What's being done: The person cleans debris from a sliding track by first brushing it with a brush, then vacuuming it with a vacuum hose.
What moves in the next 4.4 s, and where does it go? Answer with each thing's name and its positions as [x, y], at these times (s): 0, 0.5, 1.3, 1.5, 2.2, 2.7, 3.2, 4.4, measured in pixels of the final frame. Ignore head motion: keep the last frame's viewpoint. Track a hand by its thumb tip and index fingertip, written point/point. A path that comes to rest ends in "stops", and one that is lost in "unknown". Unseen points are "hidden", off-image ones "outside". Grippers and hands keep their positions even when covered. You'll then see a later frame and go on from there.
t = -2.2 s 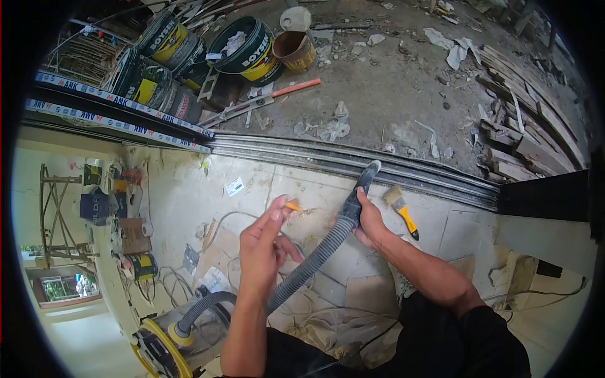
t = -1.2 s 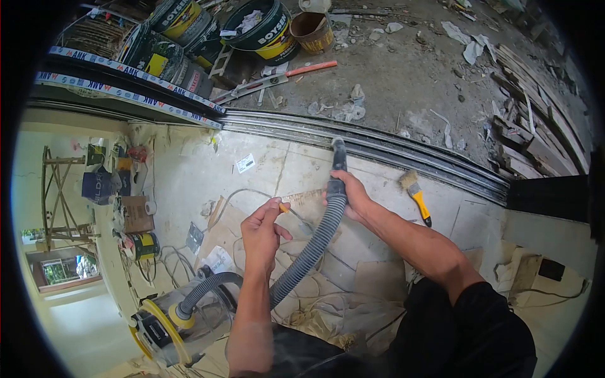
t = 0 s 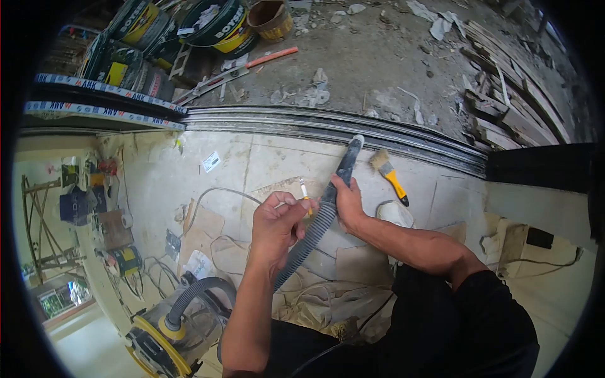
cigarette with orange filter: [306, 198] [406, 277] [450, 348] [447, 344] [323, 238] [287, 194] [368, 316] [413, 65]
left hand: [304, 201]/[292, 203] [381, 272]/[413, 259] [255, 293]/[451, 331] [246, 291]/[451, 326] [290, 220]/[335, 213] [302, 191]/[301, 188] [315, 296]/[372, 290] [373, 146]/[333, 90]

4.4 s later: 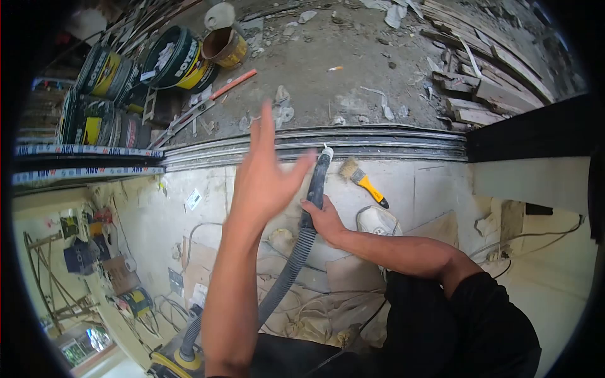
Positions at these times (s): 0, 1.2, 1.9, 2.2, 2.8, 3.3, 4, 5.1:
grey ribbed vacuum hose with nozzle: [307, 232] [329, 201] [356, 173] [363, 177] [328, 161] [384, 191] [369, 186] [408, 193]
yellow-handled paintbrush: [363, 181] [422, 152] [426, 152] [413, 163] [351, 166] [443, 173] [462, 162] [479, 177]
left hand: [317, 169]/[269, 121] [334, 222]/[318, 211] [362, 188]/[340, 183] [362, 192]/[339, 183] [331, 183]/[312, 189] [383, 204]/[362, 201] [371, 200]/[354, 203] [408, 206]/[386, 197]
right hand: [304, 200]/[307, 201] [428, 156]/[429, 157] [438, 154]/[442, 151] [429, 156]/[430, 152] [373, 169]/[371, 165] [440, 194]/[443, 189] [454, 187]/[457, 180] [478, 192]/[477, 183]

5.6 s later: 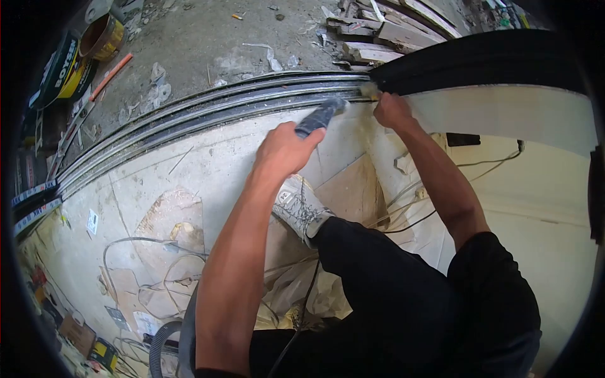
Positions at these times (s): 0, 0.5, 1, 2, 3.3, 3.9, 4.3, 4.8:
grey ribbed vacuum hose with nozzle: [315, 120] [305, 116] [298, 110] [250, 106] [245, 120] [241, 123] [206, 121] [187, 140]
yellow-handled paintbrush: [372, 94] [351, 100] [367, 91] hidden [354, 81] [366, 86] [299, 81] [255, 101]
left hand: [321, 134]/[295, 137] [310, 130]/[287, 134] [304, 125]/[276, 124] [255, 119]/[225, 124] [248, 133]/[223, 140] [248, 138]/[231, 152] [212, 133]/[188, 143] [190, 149]/[174, 165]
right hand: [380, 107]/[380, 101] [367, 104]/[371, 101] [373, 91]/[374, 87] [330, 81]/[333, 78] [353, 89]/[356, 87] [363, 92]/[366, 91] [317, 82]/[322, 81] [273, 91]/[281, 88]

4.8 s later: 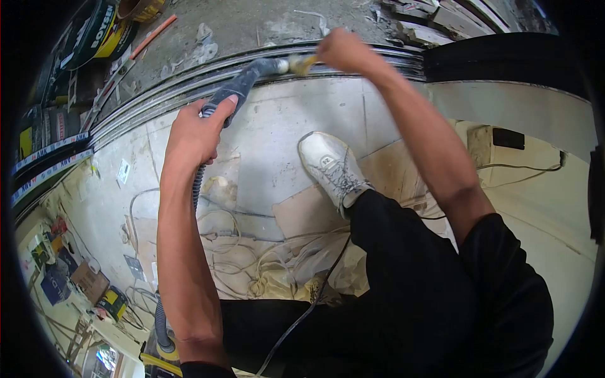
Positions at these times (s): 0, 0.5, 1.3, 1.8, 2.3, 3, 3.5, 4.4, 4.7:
grey ribbed vacuum hose with nozzle: [233, 90] [230, 78] [220, 87] [215, 91] [182, 175] [192, 96] [214, 80] [163, 98] [164, 97]
yellow-handled paintbrush: [306, 62] [283, 55] [331, 50] [310, 46] [287, 51] [255, 60] [268, 45] [278, 48] [236, 42]
left hand: [236, 98]/[216, 114] [235, 86]/[213, 107] [218, 94]/[192, 101] [213, 94]/[196, 112] [209, 105]/[199, 137] [186, 100]/[174, 120] [205, 81]/[191, 103] [156, 97]/[141, 120] [158, 95]/[144, 118]
right hand: [326, 55]/[334, 53] [302, 45]/[309, 42] [334, 50]/[342, 46] [335, 49]/[328, 41] [307, 72]/[311, 64] [259, 54]/[263, 51] [274, 47]/[274, 45] [274, 48]/[277, 44] [240, 42]/[243, 38]

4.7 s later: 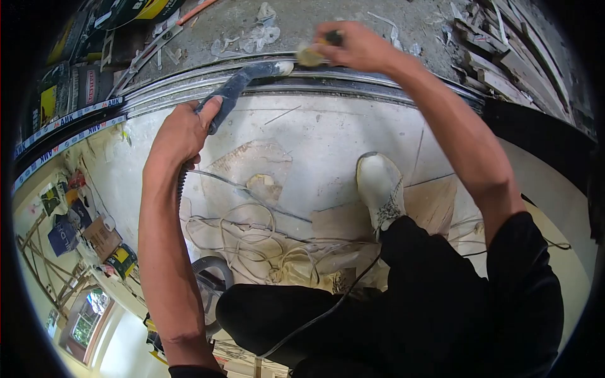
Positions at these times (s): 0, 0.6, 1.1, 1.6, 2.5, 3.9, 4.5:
grey ribbed vacuum hose with nozzle: [227, 94] [233, 102] [251, 99] [246, 99] [244, 105] [249, 105] [253, 106]
yellow-handled paintbrush: [318, 50] [405, 71] [344, 89] [438, 112] [457, 119] [406, 107] [429, 112]
left hand: [223, 96]/[198, 111] [226, 103]/[208, 125] [236, 102]/[221, 121] [231, 103]/[213, 119] [228, 108]/[214, 130] [235, 106]/[223, 128] [240, 108]/[227, 130]
right hand: [322, 53]/[326, 47] [410, 77]/[407, 69] [360, 105]/[351, 93] [433, 120]/[435, 110] [464, 129]/[463, 121] [402, 121]/[400, 115] [424, 122]/[423, 116]

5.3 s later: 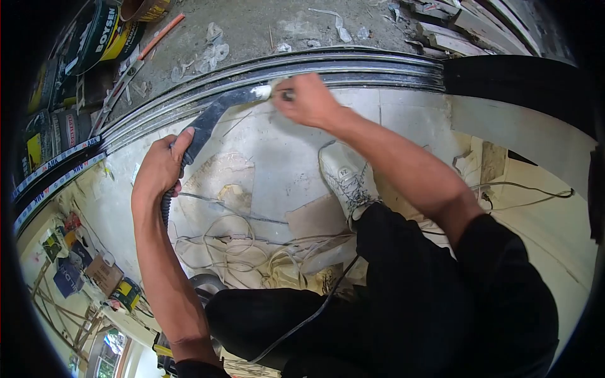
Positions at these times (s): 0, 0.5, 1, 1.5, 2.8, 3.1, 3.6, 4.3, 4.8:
grey ribbed vacuum hose with nozzle: [205, 124] [190, 141] [185, 142] [190, 143] [185, 145] [186, 143] [196, 137] [197, 140] [198, 142]
yellow-handled paintbrush: [278, 94] [336, 81] [334, 78] [250, 89] [315, 88] [281, 86] [337, 88] [304, 86] [326, 107]
left hand: [189, 127]/[183, 154] [177, 142]/[173, 169] [175, 143]/[171, 166] [178, 144]/[174, 171] [174, 150]/[171, 171] [175, 148]/[173, 172] [187, 138]/[178, 159] [186, 142]/[181, 164] [187, 145]/[182, 165]
right hand: [284, 96]/[280, 91] [329, 85]/[330, 81] [334, 78]/[335, 77] [256, 87]/[255, 86] [309, 89]/[309, 84] [282, 82]/[286, 78] [332, 92]/[330, 87] [312, 89]/[308, 83] [337, 103]/[328, 107]

